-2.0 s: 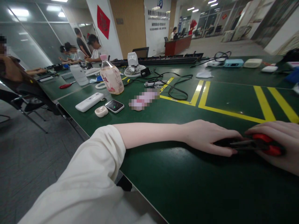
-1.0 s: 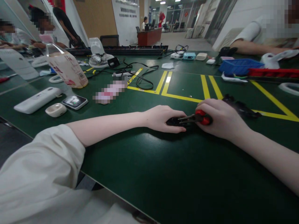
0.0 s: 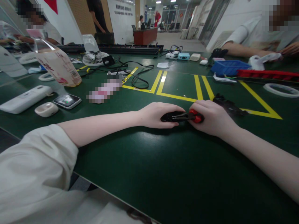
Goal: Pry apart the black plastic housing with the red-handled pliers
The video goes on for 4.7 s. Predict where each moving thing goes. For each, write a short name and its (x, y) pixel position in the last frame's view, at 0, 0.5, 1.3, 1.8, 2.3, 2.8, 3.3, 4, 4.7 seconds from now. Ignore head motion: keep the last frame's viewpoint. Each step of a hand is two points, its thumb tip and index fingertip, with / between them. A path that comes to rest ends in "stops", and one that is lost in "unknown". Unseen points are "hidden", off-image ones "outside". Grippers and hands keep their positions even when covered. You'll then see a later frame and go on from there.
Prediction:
right hand: (189, 117)/(192, 116) (187, 118)/(192, 116) (187, 115)/(192, 116) (186, 114)/(192, 118) (187, 113)/(191, 116) (191, 110)/(192, 115) stops

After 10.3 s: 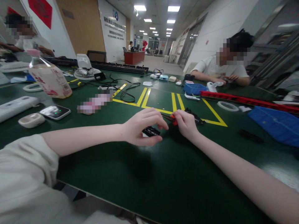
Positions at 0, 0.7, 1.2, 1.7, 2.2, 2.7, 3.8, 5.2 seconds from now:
red-handled pliers: (173, 118) (172, 120) (168, 122) (165, 127) (164, 125) (167, 125) (168, 127) (168, 124)
black plastic housing: (151, 132) (151, 132) (151, 132) (151, 132) (154, 127) (152, 127) (149, 126) (150, 124)
right hand: (176, 112)/(173, 119) (174, 113)/(171, 120) (167, 120)/(171, 122) (165, 121)/(168, 125) (164, 121)/(168, 125) (161, 125)/(170, 125) (170, 132)/(169, 121) (168, 130)/(171, 119)

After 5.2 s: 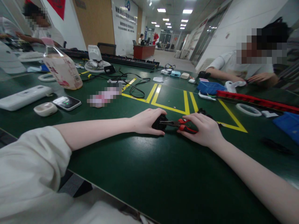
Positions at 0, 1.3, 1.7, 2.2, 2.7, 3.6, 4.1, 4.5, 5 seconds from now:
left hand: (163, 134)/(167, 115) (165, 135)/(165, 119) (165, 135)/(167, 120) (164, 135)/(164, 121) (164, 136)/(165, 122) (164, 138)/(167, 118) (164, 137)/(165, 120) (164, 137)/(164, 123) (164, 137)/(163, 123)

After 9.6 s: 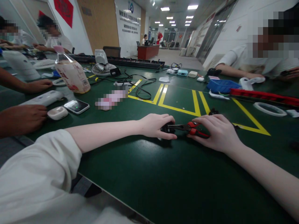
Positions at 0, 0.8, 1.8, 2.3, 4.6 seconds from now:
left hand: (176, 138)/(173, 125) (175, 140)/(175, 123) (176, 138)/(177, 123) (177, 134)/(179, 117) unknown

